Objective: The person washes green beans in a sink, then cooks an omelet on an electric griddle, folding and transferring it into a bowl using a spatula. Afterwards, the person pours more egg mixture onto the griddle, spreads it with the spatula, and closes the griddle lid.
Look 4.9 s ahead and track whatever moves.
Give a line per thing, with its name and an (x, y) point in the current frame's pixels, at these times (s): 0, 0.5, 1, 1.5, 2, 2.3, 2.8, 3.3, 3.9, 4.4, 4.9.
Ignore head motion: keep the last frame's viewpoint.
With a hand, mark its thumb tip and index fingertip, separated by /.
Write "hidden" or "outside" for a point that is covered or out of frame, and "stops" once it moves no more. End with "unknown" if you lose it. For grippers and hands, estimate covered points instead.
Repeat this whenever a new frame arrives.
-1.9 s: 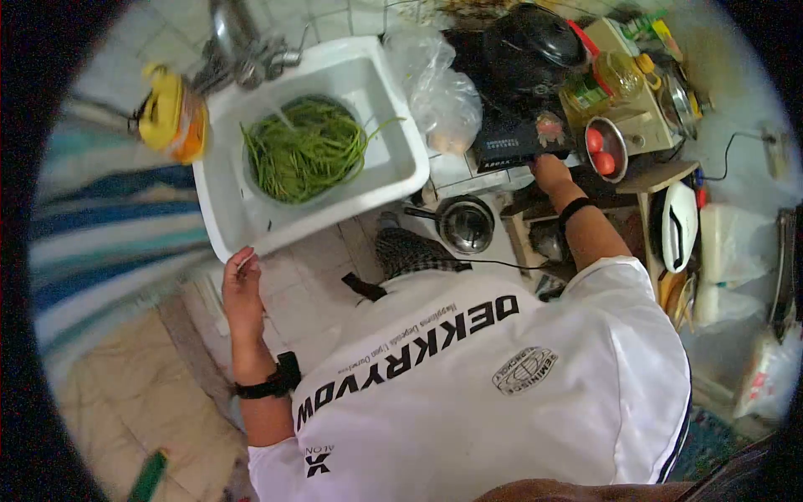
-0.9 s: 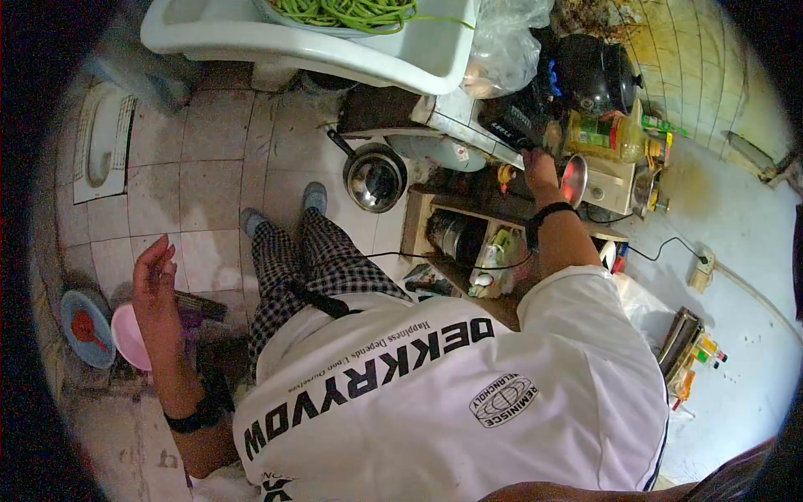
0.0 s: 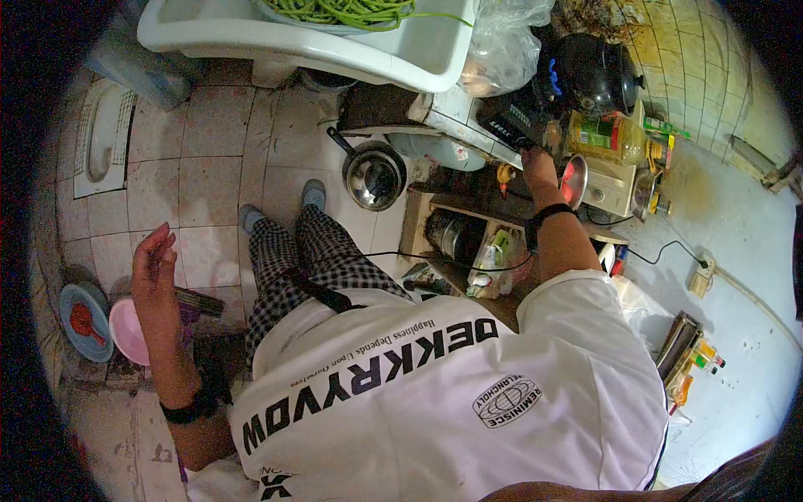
right hand: (523, 147)/(530, 155) (522, 149)/(529, 155) (521, 149)/(529, 155) (520, 148)/(529, 156) (520, 149)/(529, 157) (519, 149)/(528, 157) (521, 150)/(529, 156) (518, 150)/(526, 154) (512, 150)/(516, 156) outside outside

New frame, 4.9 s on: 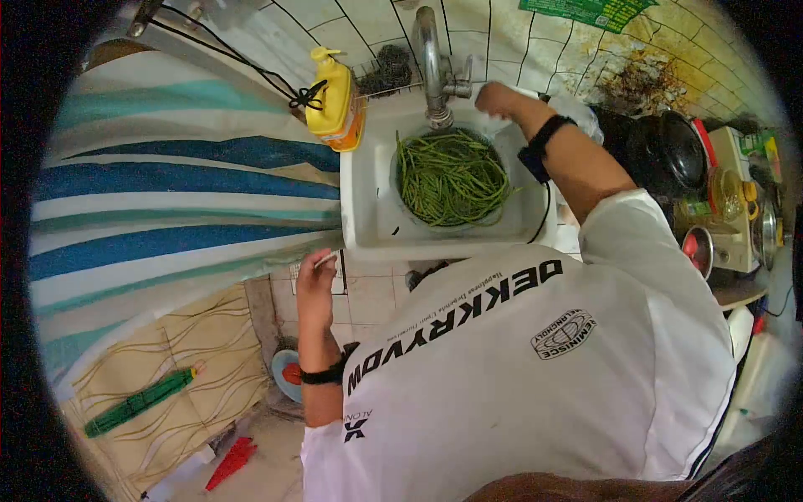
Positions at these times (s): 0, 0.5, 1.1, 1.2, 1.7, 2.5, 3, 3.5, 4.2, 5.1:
bunch of green beans: (452, 178) (443, 181) (451, 201) (454, 199) (458, 203) (458, 208) (461, 198) (461, 203) (459, 210) (446, 207)
cigarette: (326, 259) (361, 197) hidden hidden hidden hidden hidden hidden hidden hidden
left hand: (329, 259)/(325, 249) (367, 201)/(369, 189) (435, 164)/(439, 138) (429, 161)/(432, 137) (436, 170)/(435, 155) (436, 181)/(440, 155) (402, 156)/(395, 159) (426, 158)/(429, 161) (401, 156)/(397, 165) (413, 170)/(407, 175)
right hand: (480, 115)/(482, 110) (469, 210)/(469, 193) (437, 170)/(429, 148) (446, 166)/(439, 142) (449, 163)/(441, 154) (449, 185)/(441, 170) (482, 167)/(473, 156) (470, 163)/(467, 151) (445, 163)/(436, 146) (449, 174)/(446, 165)

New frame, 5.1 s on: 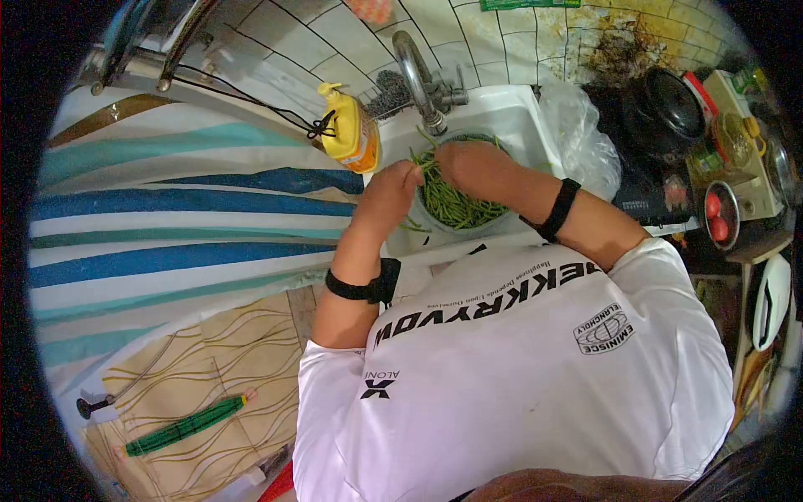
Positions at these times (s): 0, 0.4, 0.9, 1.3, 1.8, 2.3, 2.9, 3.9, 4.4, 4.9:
left hand: (417, 167)/(414, 173) (416, 160)/(409, 167) (420, 173)/(415, 174) (411, 168)/(413, 168) (408, 167)/(404, 167) (409, 177)/(403, 181) (422, 180)/(414, 179) (414, 185)/(405, 185) (421, 172)/(414, 174) (412, 178)/(409, 178)
right hand: (451, 167)/(448, 159) (433, 165)/(420, 143) (457, 170)/(458, 168) (452, 160)/(442, 139) (447, 159)/(440, 154) (459, 146)/(467, 145) (457, 146)/(462, 150) (476, 147)/(478, 139) (446, 175)/(442, 166) (465, 164)/(464, 157)

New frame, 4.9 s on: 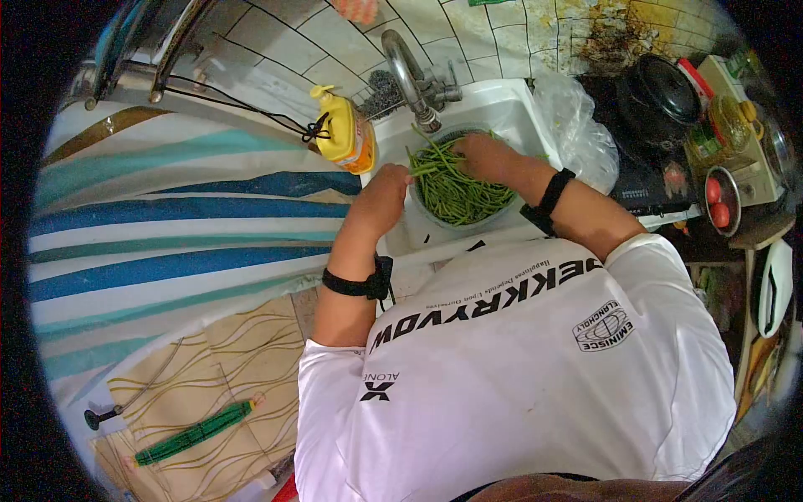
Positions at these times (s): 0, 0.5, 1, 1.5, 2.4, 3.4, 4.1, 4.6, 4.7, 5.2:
bunch of green beans: (454, 187) (455, 197) (461, 188) (453, 189) (455, 187) (453, 188) (460, 193) (467, 187) (463, 190) (470, 175)
left hand: (407, 176)/(405, 176) (419, 173)/(413, 176) (435, 181)/(424, 137) (401, 178)/(401, 182) (399, 177)/(396, 179) (408, 176)/(405, 176) (431, 175)/(427, 178) (445, 173)/(446, 156) (449, 173)/(450, 148) (435, 215)/(439, 194)
right hand: (461, 160)/(459, 153) (443, 165)/(444, 161) (450, 165)/(441, 149) (453, 164)/(455, 163) (453, 154)/(459, 151) (447, 162)/(450, 160) (444, 180)/(444, 170) (497, 175)/(504, 176) (496, 176)/(502, 175) (520, 222)/(521, 220)

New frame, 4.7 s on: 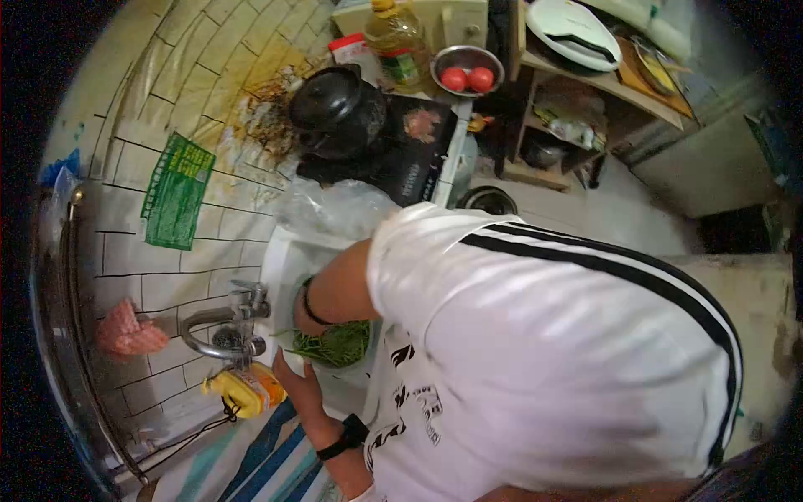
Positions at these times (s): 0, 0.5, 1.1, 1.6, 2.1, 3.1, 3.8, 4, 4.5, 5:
bunch of green beans: (335, 340) (330, 321) stops
white electric griddle lid: (573, 34) (573, 34) (573, 34) (573, 34) (573, 34) (575, 30) outside outside outside outside
left hand: (303, 357)/(284, 344) (332, 384)/(316, 372) (374, 372)/(360, 361) (504, 268)/(497, 249) (499, 204)/(494, 184) (457, 157)/(448, 141) (482, 120)/(471, 108) (485, 111)/(474, 97) (485, 106)/(475, 94) (484, 114)/(473, 102)
right hand: (322, 323)/(326, 315) (361, 332)/(363, 326) (575, 268)/(573, 269) (655, 241)/(652, 241) (650, 194)/(647, 194) (595, 54)/(593, 45) outside outside outside outside

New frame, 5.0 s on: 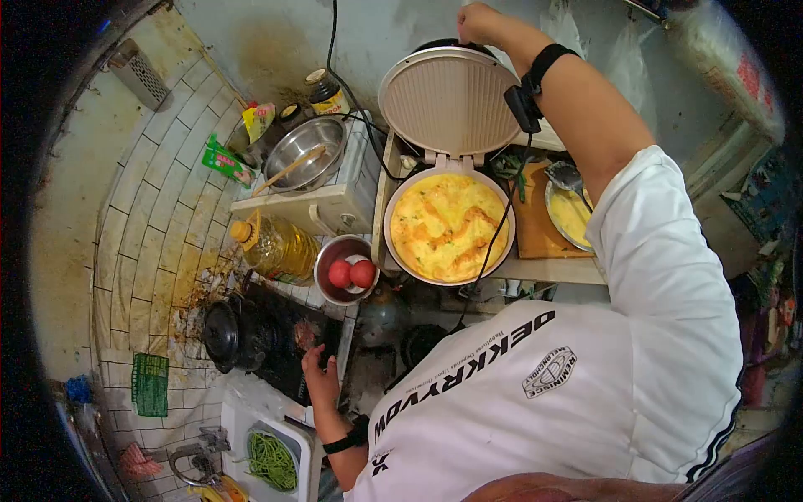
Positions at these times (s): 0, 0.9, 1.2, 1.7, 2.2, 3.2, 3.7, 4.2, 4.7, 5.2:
metal spatula: (571, 183) (571, 183) (571, 183) (588, 202) (597, 196) (507, 189) (507, 192) (508, 190) (506, 193) (496, 186)
left hand: (331, 356)/(321, 343) (337, 349)/(329, 335) (339, 342)/(332, 328) (351, 315)/(348, 298) (350, 316)/(347, 298) (335, 347)/(329, 332) (332, 348)/(326, 333) (340, 337)/(335, 320) stops
right hand: (462, 41)/(467, 33) (465, 32)/(469, 30) (546, 53)/(559, 74) (623, 253)/(630, 229) (639, 244)/(643, 231) (520, 163)/(525, 167) (543, 120)/(548, 163) (543, 108)/(554, 149) (521, 119)/(540, 155) (480, 128)/(512, 153)

